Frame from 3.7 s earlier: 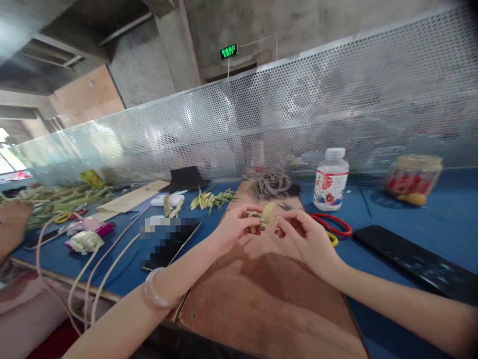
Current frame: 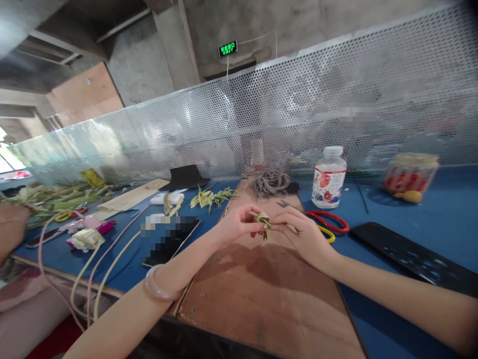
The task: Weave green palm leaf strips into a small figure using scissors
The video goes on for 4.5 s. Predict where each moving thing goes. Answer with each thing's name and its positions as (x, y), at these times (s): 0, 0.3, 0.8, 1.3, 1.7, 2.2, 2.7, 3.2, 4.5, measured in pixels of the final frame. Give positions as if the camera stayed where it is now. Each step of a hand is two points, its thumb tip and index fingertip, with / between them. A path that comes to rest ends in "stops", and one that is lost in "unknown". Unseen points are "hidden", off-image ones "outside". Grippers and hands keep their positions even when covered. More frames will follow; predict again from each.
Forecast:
right hand: (275, 224)/(269, 227) (273, 226)/(270, 228) (270, 225)/(273, 217) (272, 224)/(274, 217) (272, 225)/(277, 223) (271, 225)/(279, 227) (272, 226)/(280, 228) (273, 224)/(281, 223) (275, 224)/(271, 219)

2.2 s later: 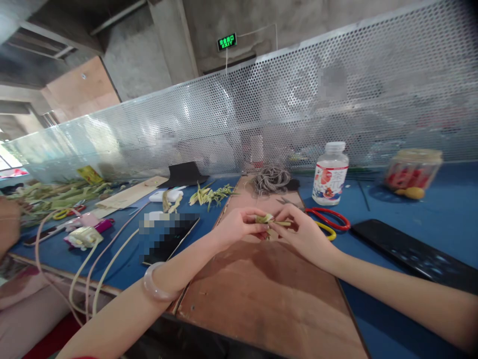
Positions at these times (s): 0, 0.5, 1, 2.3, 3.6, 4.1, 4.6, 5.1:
left hand: (272, 228)/(273, 221) (270, 227)/(261, 213) (270, 225)/(261, 213) (271, 228)/(261, 213) (271, 226)/(263, 217) (268, 222)/(255, 212) (268, 219)/(254, 212) (268, 224)/(257, 211)
right hand: (271, 223)/(280, 225) (272, 223)/(281, 225) (273, 222)/(281, 220) (276, 222)/(271, 217) (277, 223)/(267, 218) (276, 225)/(267, 217) stops

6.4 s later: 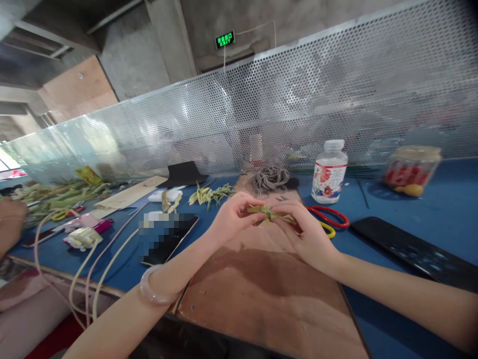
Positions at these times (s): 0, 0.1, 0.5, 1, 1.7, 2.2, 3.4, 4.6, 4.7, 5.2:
woven green palm leaf figure: (267, 212) (267, 212) (268, 216) (267, 219) (264, 222) (261, 220) (272, 236) (263, 222) stops
left hand: (266, 217)/(265, 206) (265, 218)/(266, 207) (263, 219)/(266, 212) (264, 218)/(267, 211) (259, 219)/(262, 213) (257, 219)/(258, 212) (264, 234)/(271, 230) (253, 220)/(260, 221) (252, 218)/(260, 221) (259, 209)/(258, 221)
right hand: (279, 220)/(271, 213) (279, 220)/(272, 213) (277, 225)/(268, 210) (275, 226)/(264, 208) (272, 223)/(267, 218) (270, 217)/(261, 210) (272, 218)/(268, 215) (271, 222)/(265, 221) stops

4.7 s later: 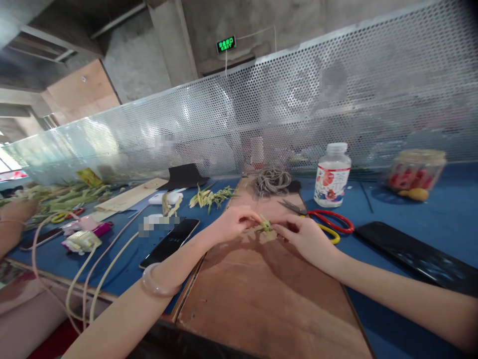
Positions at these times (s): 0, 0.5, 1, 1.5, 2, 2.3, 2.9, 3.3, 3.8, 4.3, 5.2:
woven green palm leaf figure: (265, 226) (263, 228) (265, 229) (267, 230) (268, 230) (268, 231) (267, 230) (262, 238) (268, 232) (270, 244) (274, 251)
left hand: (255, 222)/(263, 225) (262, 213)/(261, 226) (265, 224)/(270, 232) (269, 232)/(268, 230) (270, 237)/(268, 230) (269, 242)/(271, 235) (265, 235)/(268, 229) (267, 233)/(267, 234) (267, 233)/(267, 231) (276, 237)/(272, 248) (281, 250)/(273, 259)
right hand: (274, 227)/(267, 225) (275, 229)/(266, 226) (272, 230)/(266, 224) (270, 234)/(265, 224) (267, 237)/(263, 220) (267, 238)/(269, 209) (267, 243)/(259, 213) (270, 227)/(271, 238) (275, 220)/(283, 238) (271, 224)/(264, 225) (271, 227)/(276, 231)

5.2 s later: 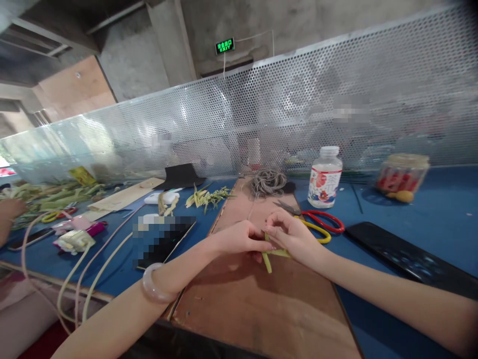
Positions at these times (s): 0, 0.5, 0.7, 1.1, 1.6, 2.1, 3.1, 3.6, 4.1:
woven green palm leaf figure: (267, 250) (266, 243) (269, 234) (270, 230) (275, 225) (262, 220) (261, 220) (260, 216) (262, 215)
left hand: (275, 249)/(267, 258) (274, 241)/(270, 253) (269, 235)/(271, 244) (265, 227)/(266, 222) (261, 219)/(256, 211) (249, 216)/(256, 217) (264, 231)/(271, 214) (266, 225)/(268, 211) (267, 221)/(269, 210)
right hand: (265, 226)/(270, 231) (268, 223)/(262, 217) (263, 235)/(253, 223) (265, 236)/(258, 230) (269, 226)/(265, 222) (270, 225)/(270, 227) (262, 236)/(263, 242) (262, 235)/(265, 247) (262, 238)/(268, 251)

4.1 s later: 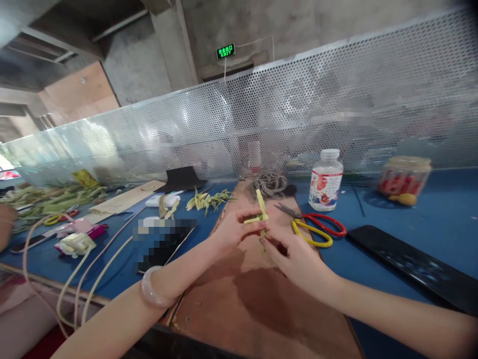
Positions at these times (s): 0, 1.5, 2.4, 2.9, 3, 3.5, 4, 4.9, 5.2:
woven green palm leaf figure: (263, 218) (266, 224) (269, 229) (259, 226) (256, 222) (258, 222) (252, 214) (263, 220) (263, 224)
left hand: (268, 224)/(269, 213) (266, 244)/(270, 251) (275, 234)/(277, 246) (263, 216)/(270, 226) (265, 218)/(267, 226) (268, 223)/(264, 230) (253, 207)/(263, 213) (268, 228)/(269, 216) (268, 234)/(269, 220)
right hand: (263, 241)/(269, 255) (269, 242)/(267, 246) (277, 218)/(281, 233) (273, 220)/(274, 231) (268, 228)/(277, 243) (272, 226)/(274, 242) (272, 227)/(273, 237) (269, 233)/(266, 235) (265, 236)/(265, 245)

